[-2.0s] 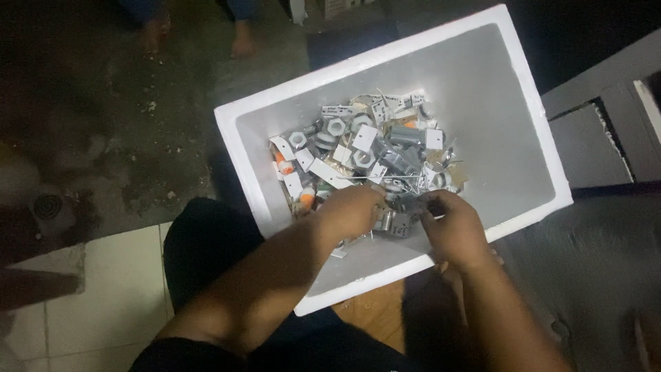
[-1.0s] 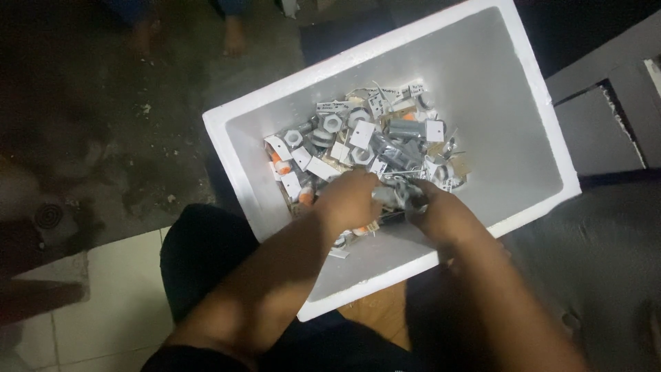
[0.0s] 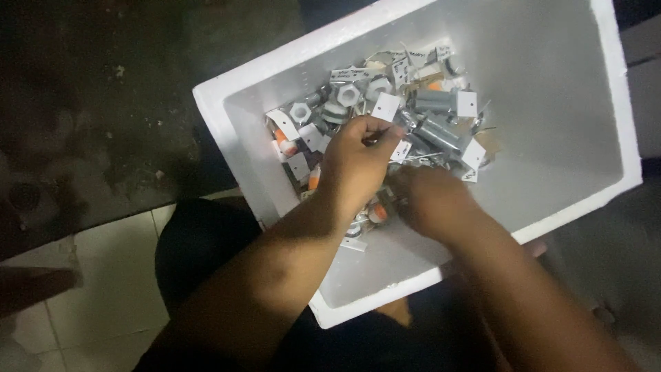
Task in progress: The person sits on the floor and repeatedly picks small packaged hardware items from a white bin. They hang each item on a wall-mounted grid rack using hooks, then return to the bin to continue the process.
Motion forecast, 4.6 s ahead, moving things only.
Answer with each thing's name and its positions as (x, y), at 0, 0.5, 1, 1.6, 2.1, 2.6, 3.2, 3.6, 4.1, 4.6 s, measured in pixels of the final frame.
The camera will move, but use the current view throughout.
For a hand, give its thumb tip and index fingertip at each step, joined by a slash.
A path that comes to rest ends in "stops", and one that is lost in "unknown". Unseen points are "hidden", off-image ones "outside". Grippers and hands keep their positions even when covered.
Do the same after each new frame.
bagged gray pipe fittings with white header: hidden hidden hidden hidden hidden (398, 172) (424, 157) (408, 156) (417, 147) (408, 149)
left hand: (397, 129)/(389, 131) (385, 112)/(379, 116) (381, 157)/(384, 151) (370, 171)/(366, 160) (371, 162)/(368, 158) (384, 161)/(386, 148) (406, 151)/(397, 134) (412, 159)/(396, 124) (410, 134)/(393, 133) (405, 125)/(394, 147)
right hand: (397, 198)/(400, 187) (381, 197)/(383, 197) (385, 170)/(381, 155) (379, 199)/(387, 205) (379, 184)/(384, 180) (397, 154)/(397, 157) (414, 167)/(425, 158) (407, 183)/(417, 155) (399, 176)/(432, 162) (421, 179)/(414, 157)

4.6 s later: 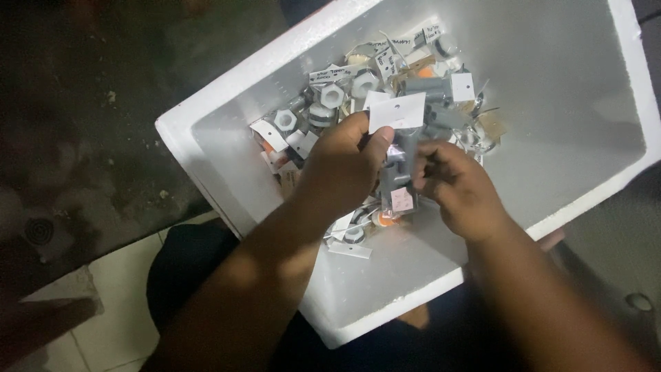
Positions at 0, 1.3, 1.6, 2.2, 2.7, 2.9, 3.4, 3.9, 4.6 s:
bagged gray pipe fittings with white header: (398, 155) (462, 190) (501, 240) outside hidden hidden hidden hidden hidden
left hand: (390, 130)/(383, 154) (445, 212)/(431, 196) (476, 256)/(454, 240) outside unknown
right hand: (419, 181)/(409, 156) (485, 161)/(480, 164) (524, 210)/(514, 208) outside unknown

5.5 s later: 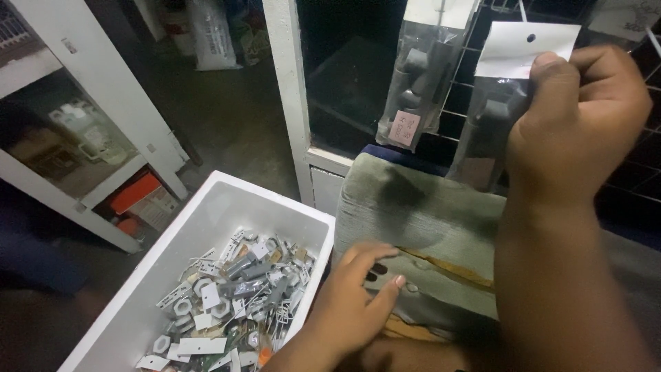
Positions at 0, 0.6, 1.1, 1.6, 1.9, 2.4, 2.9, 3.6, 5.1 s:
bagged gray pipe fittings with white header: (503, 103) (503, 62) (498, 38) (526, 11) (526, 11) (526, 11) (526, 11) (526, 11) hidden
bagged gray pipe fittings with cream header: (418, 70) (418, 70) (418, 70) (418, 70) (416, 67) (443, 93) (495, 95) (497, 65) (533, 1)
bagged gray pipe fittings with creased white header: hidden hidden hidden hidden hidden (424, 53) (424, 53) (424, 53) (410, 69)
left hand: (399, 279)/(398, 249) (483, 161)/(489, 68) (465, 221)/(473, 165) (416, 144)/(384, 96) (413, 133)/(379, 79) (421, 174)/(391, 111) (464, 155)/(441, 104) (442, 144)/(420, 116) (412, 154)/(393, 129)
right hand: (547, 56)/(542, 85) (530, 30)/(526, 51) (520, 15)/(529, 8) (488, 54)/(497, 50) (435, 42)/(449, 35) (478, 46)/(462, 63) (529, 49)/(511, 73) (524, 16)/(512, 33) (455, 11)/(434, 25)

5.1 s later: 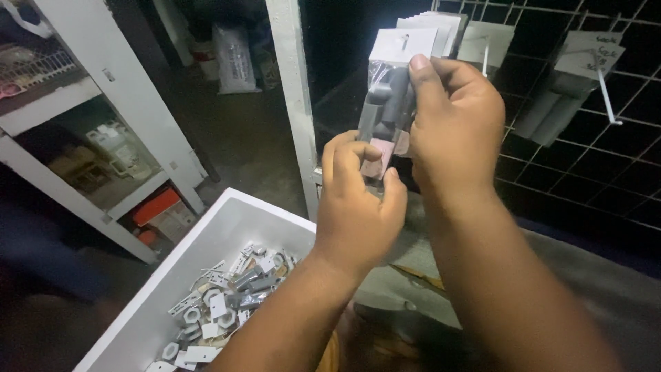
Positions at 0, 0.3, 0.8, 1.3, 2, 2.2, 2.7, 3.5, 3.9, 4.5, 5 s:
bagged gray pipe fittings with creased white header: (389, 103) (406, 119) (456, 137) (465, 142) (468, 125) (470, 110) (469, 91) (471, 51) stops
bagged gray pipe fittings with white header: hidden (410, 89) (410, 89) (410, 89) (410, 89) (410, 89) (410, 89) (401, 102) (391, 111) (452, 132) (451, 140)
left hand: (391, 176)/(374, 154) (406, 197)/(389, 178) (446, 211)/(435, 190) (451, 218)/(439, 194) (455, 203)/(443, 176) (448, 189)/(437, 158) (413, 148)/(383, 108) (404, 161)/(381, 115) (391, 189)/(373, 132) (448, 208)/(421, 138) (449, 212)/(424, 142)
right hand: (421, 59)/(407, 69) (441, 92)/(433, 97) (492, 111)/(481, 119) (502, 121)/(488, 137) (503, 100)/(492, 118) (500, 82)/(491, 93) (495, 58)/(487, 72) (428, 65)/(408, 80) (421, 73)/(411, 100) (491, 103)/(473, 124) (492, 117)/(475, 138)

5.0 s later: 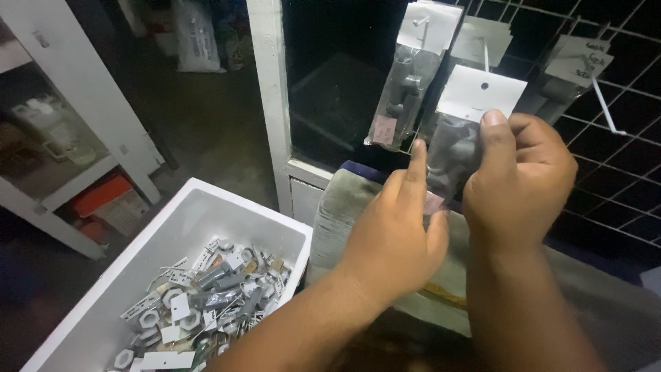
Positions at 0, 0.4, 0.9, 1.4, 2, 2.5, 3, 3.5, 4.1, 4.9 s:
bagged gray pipe fittings with white header: (460, 139) (458, 143) (464, 137) (464, 121) (459, 86) (484, 47) stops
bagged gray pipe fittings with white header: (406, 79) (406, 79) (406, 79) (406, 79) (406, 79) (416, 78) (399, 93) (430, 136) (455, 140) (470, 94)
left hand: (446, 214)/(420, 139) (446, 217)/(419, 143) (448, 212)/(422, 137) (450, 191)/(420, 125) (425, 167)/(424, 137) (400, 133)/(385, 101) (378, 135)/(372, 124) (401, 191)/(394, 167) (432, 186)/(412, 136) (463, 134)/(462, 79)
right hand: (494, 117)/(475, 138) (489, 121)/(474, 150) (499, 116)/(482, 135) (498, 95)/(483, 119) (487, 66)/(479, 79) (426, 79)/(440, 70) (416, 68)/(413, 80) (470, 111)/(464, 112) (489, 117)/(484, 139) (489, 88)/(484, 94)

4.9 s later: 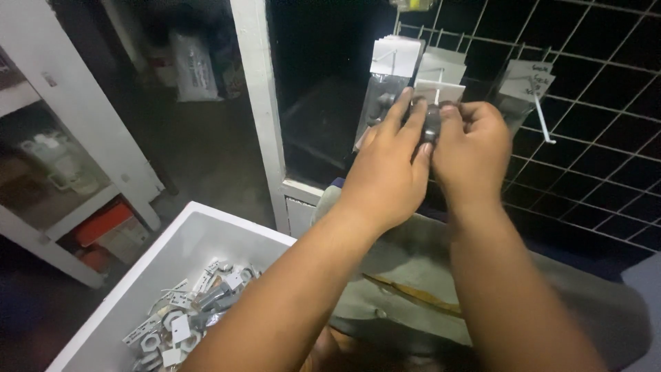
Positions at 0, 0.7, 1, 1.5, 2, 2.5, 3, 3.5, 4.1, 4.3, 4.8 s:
clear hardware packet with white header: (194, 325) (194, 325) (194, 325) (194, 325) (194, 325) (194, 325) hidden hidden hidden (185, 340) (181, 348)
left hand: (428, 148)/(424, 102) (412, 185)/(408, 143) (375, 256)/(379, 233) (248, 364)/(255, 343) (165, 363)/(172, 350) (137, 354)/(151, 346) (141, 352)/(152, 347) (153, 352)/(160, 350) (158, 351)/(154, 352) (150, 346)/(154, 352) (137, 347)/(138, 343)
right hand: (451, 107)/(449, 113) (449, 130)/(463, 127) (392, 227)/(394, 230) (278, 324)/(287, 327) (229, 342)/(239, 344) (202, 369)/(198, 355) outside outside (206, 357)/(208, 349) (202, 371)/(199, 353) (197, 359)/(178, 331)

